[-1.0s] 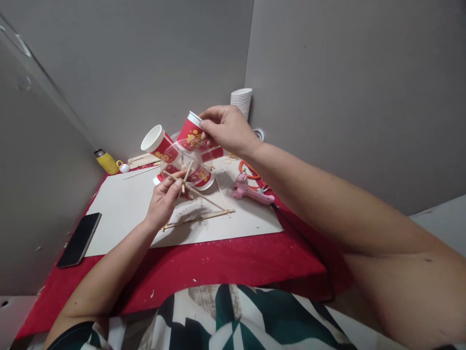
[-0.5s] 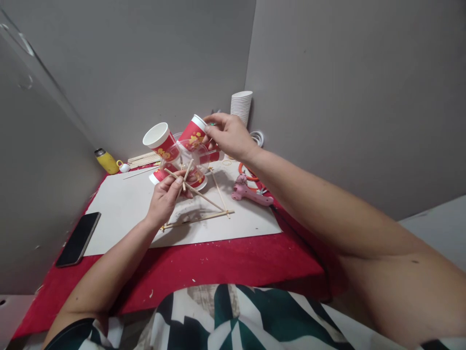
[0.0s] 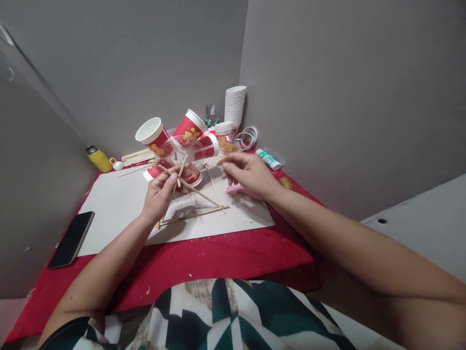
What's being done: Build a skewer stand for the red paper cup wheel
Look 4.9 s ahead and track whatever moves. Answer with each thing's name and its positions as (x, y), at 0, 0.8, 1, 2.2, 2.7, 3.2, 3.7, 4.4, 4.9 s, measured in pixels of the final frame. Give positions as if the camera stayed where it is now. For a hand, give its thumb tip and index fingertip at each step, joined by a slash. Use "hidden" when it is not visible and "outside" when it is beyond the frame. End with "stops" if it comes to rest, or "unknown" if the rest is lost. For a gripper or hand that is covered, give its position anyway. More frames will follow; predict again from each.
red paper cup wheel: (179, 150) (178, 149) (177, 151) (176, 159) stops
left hand: (178, 174)/(184, 168) (177, 173)/(181, 162) (176, 172)/(179, 161) (178, 183)/(181, 169) (178, 190)/(177, 171) (173, 209)/(172, 204) (171, 211)/(175, 212) stops
right hand: (222, 166)/(218, 168) (215, 204)/(211, 198) (215, 204)/(211, 198) (209, 203)/(209, 208) (208, 203)/(209, 208) (208, 203)/(210, 208) (209, 204)/(213, 209) (213, 205)/(213, 204) (214, 233)/(213, 230)

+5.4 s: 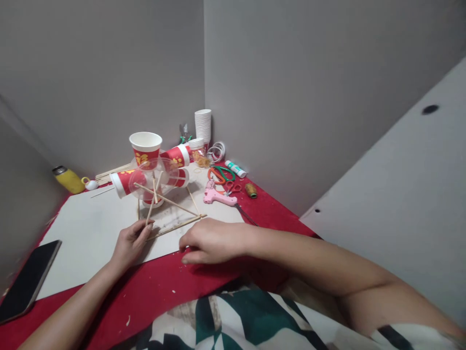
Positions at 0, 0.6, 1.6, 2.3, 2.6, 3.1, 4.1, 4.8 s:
right hand: (186, 262)/(184, 256) (144, 306)/(154, 299) (164, 182)/(167, 195) (152, 187)/(152, 198) (170, 196)/(174, 203) (179, 184)/(170, 176) (188, 206)/(192, 212) (187, 215)/(195, 220)

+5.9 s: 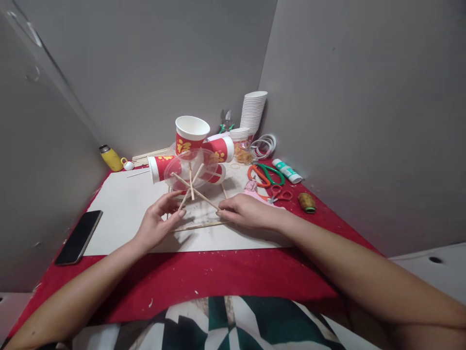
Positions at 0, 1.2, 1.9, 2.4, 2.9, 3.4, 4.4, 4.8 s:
left hand: (185, 211)/(182, 194) (203, 192)/(202, 181) (201, 192)/(200, 182) (202, 192)/(201, 181) (201, 192)/(202, 181) (202, 191)/(202, 182) (201, 193)/(198, 170) (198, 196)/(191, 169)
right hand: (219, 213)/(226, 222) (219, 192)/(217, 197) (204, 195)/(189, 187) (209, 188)/(199, 182) (200, 171)/(197, 171) (202, 171)/(202, 176) (209, 173)/(217, 188) (217, 169)/(222, 185)

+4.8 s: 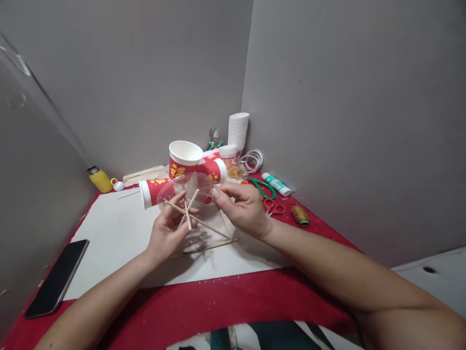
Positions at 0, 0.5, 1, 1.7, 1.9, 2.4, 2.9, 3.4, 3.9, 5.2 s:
left hand: (195, 221)/(186, 192) (189, 227)/(177, 196) (159, 261)/(158, 275) (193, 310)/(179, 325) (194, 308)/(180, 323) (164, 255)/(163, 252) (188, 221)/(187, 221) (189, 216)/(189, 214) (190, 214)/(189, 210) (187, 220)/(190, 217)
right hand: (212, 193)/(219, 209) (240, 170)/(240, 192) (264, 198)/(269, 219) (231, 311)/(256, 324) (231, 310)/(254, 323) (248, 285)/(263, 301) (207, 222)/(212, 224) (218, 190)/(209, 175) (216, 186)/(207, 169) (213, 198)/(209, 168)

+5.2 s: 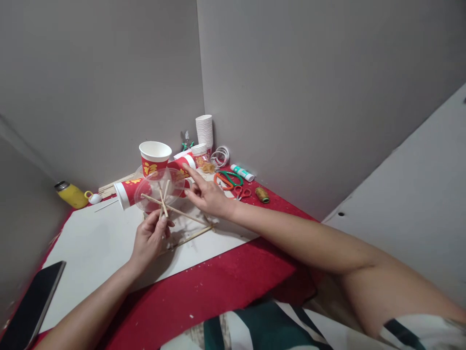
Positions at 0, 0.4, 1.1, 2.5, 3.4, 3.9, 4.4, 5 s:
red paper cup wheel: (157, 181) (156, 181) (158, 181) (158, 182) (160, 161) (197, 116) (210, 92) (169, 48)
left hand: (167, 216)/(170, 214) (167, 216)/(171, 213) (169, 219)/(173, 216) (170, 222)/(171, 214) (173, 223)/(175, 217) (173, 221)/(173, 215) (170, 221)/(168, 210) (97, 177)/(113, 172)
right hand: (188, 192)/(180, 166) (182, 189)/(174, 167) (175, 195)/(178, 204) (176, 180)/(171, 174) (176, 155)/(177, 158) (218, 114)/(225, 116) (237, 87)/(245, 103) (200, 61)/(205, 73)

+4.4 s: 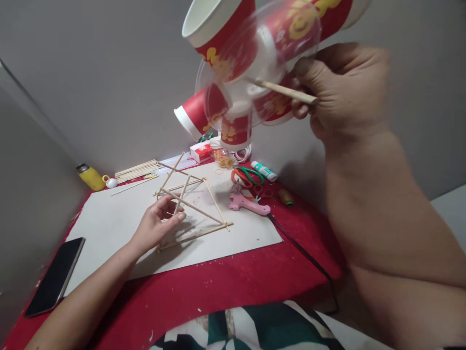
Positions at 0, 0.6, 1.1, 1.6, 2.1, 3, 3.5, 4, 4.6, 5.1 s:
red paper cup wheel: (248, 70) (206, 9) (58, 70) (104, 173) (123, 169) (132, 172) stops
left hand: (184, 214)/(183, 202) (116, 163)/(132, 159) (85, 149)/(116, 137) (121, 190)/(123, 189) (138, 186)/(138, 186) (143, 200)/(143, 200) (159, 199)/(158, 193) (160, 198)/(159, 192) (157, 193)/(160, 191) (160, 196)/(161, 192)
right hand: (286, 63)/(293, 84) (245, 25)/(251, 41) (150, 92)/(130, 22) (205, 159)/(203, 163) (200, 175)/(199, 179) (201, 174)/(201, 175) (205, 183)/(204, 178) (205, 186)/(203, 186) (205, 182)/(202, 181) (209, 183)/(204, 177)

